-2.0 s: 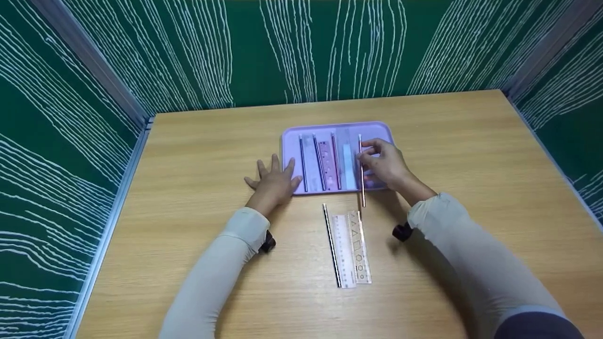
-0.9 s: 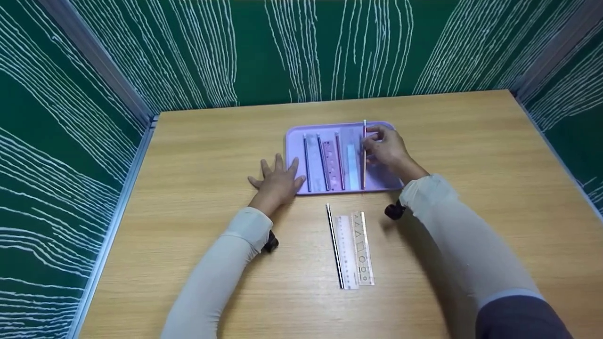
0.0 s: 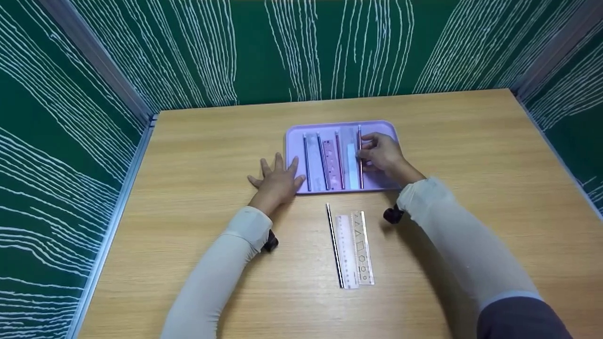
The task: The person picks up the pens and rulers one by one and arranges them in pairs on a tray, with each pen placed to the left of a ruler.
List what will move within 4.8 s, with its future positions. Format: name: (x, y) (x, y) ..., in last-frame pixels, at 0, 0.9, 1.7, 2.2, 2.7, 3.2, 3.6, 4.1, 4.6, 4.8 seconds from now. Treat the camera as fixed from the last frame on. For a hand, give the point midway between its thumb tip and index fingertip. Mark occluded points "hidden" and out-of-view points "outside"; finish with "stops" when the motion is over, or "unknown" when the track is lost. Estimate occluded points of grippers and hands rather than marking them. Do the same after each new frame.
right hand: (371, 144) (374, 152) (370, 176) (369, 202) (369, 217) (371, 225) (372, 225) (375, 217) (377, 222) (377, 223)

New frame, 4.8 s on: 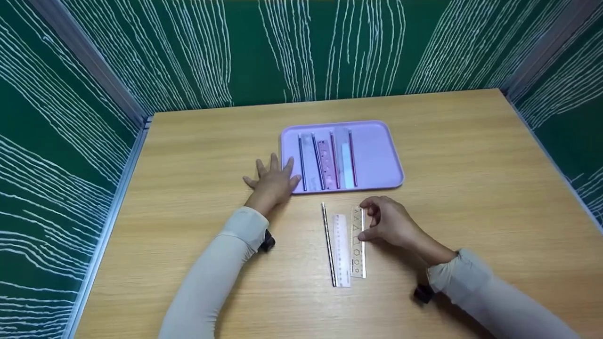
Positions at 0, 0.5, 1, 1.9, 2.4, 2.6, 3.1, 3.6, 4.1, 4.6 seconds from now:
clear stencil ruler: (358, 242) (358, 243) (362, 232) (368, 217) (369, 211) (368, 207) (369, 188) (367, 172) (365, 160) (364, 159)
right hand: (372, 222) (372, 220) (378, 205) (383, 196) (384, 197) (383, 194) (384, 176) (383, 161) (380, 149) (379, 145)

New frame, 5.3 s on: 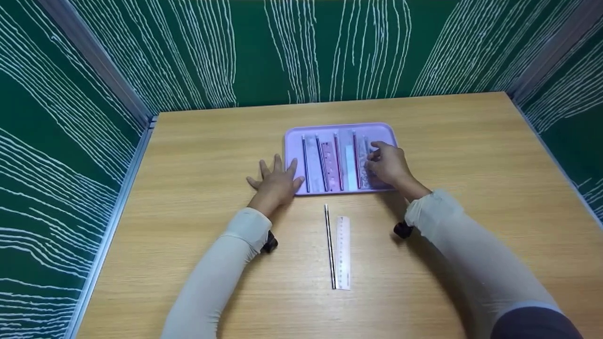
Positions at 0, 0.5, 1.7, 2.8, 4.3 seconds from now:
right hand: (381, 152) (382, 154) (352, 186) (337, 212) (343, 216)

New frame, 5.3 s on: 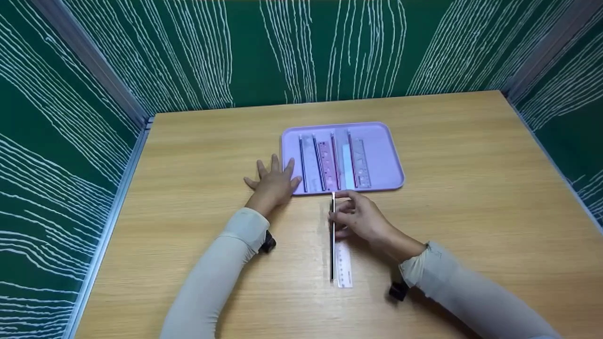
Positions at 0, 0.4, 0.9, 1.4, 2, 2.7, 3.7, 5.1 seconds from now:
black pencil: (334, 235) (341, 228) (345, 220) (350, 213) (353, 208) (361, 192) (374, 163) (374, 152)
right hand: (342, 205) (349, 197) (355, 200) (357, 200) (361, 200) (370, 182) (382, 154) (384, 143)

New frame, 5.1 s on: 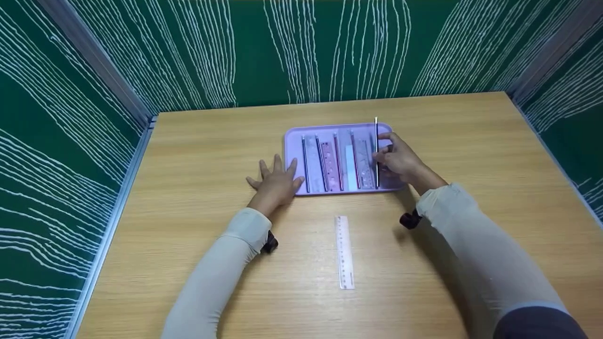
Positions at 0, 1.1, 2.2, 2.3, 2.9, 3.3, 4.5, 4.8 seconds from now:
right hand: (387, 144) (385, 158) (385, 164) (385, 163) (388, 159) (381, 166) (362, 207) (359, 215)

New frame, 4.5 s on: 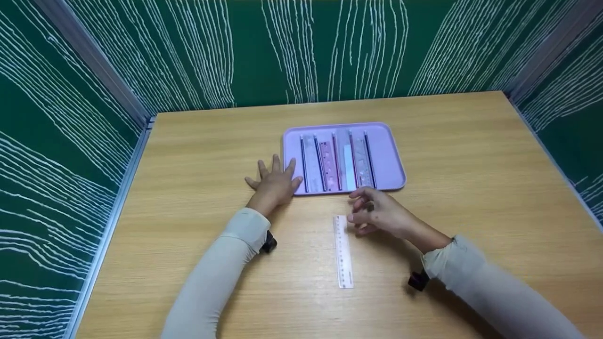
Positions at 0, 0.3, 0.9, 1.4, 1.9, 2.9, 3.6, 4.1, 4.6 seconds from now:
pale pink translucent ruler: (343, 251) (343, 251) (343, 251) (343, 253) (344, 253) (344, 249) (344, 253) (344, 247) (345, 239)
right hand: (360, 207) (358, 215) (356, 226) (357, 231) (360, 232) (358, 227) (358, 231) (360, 225) (359, 219)

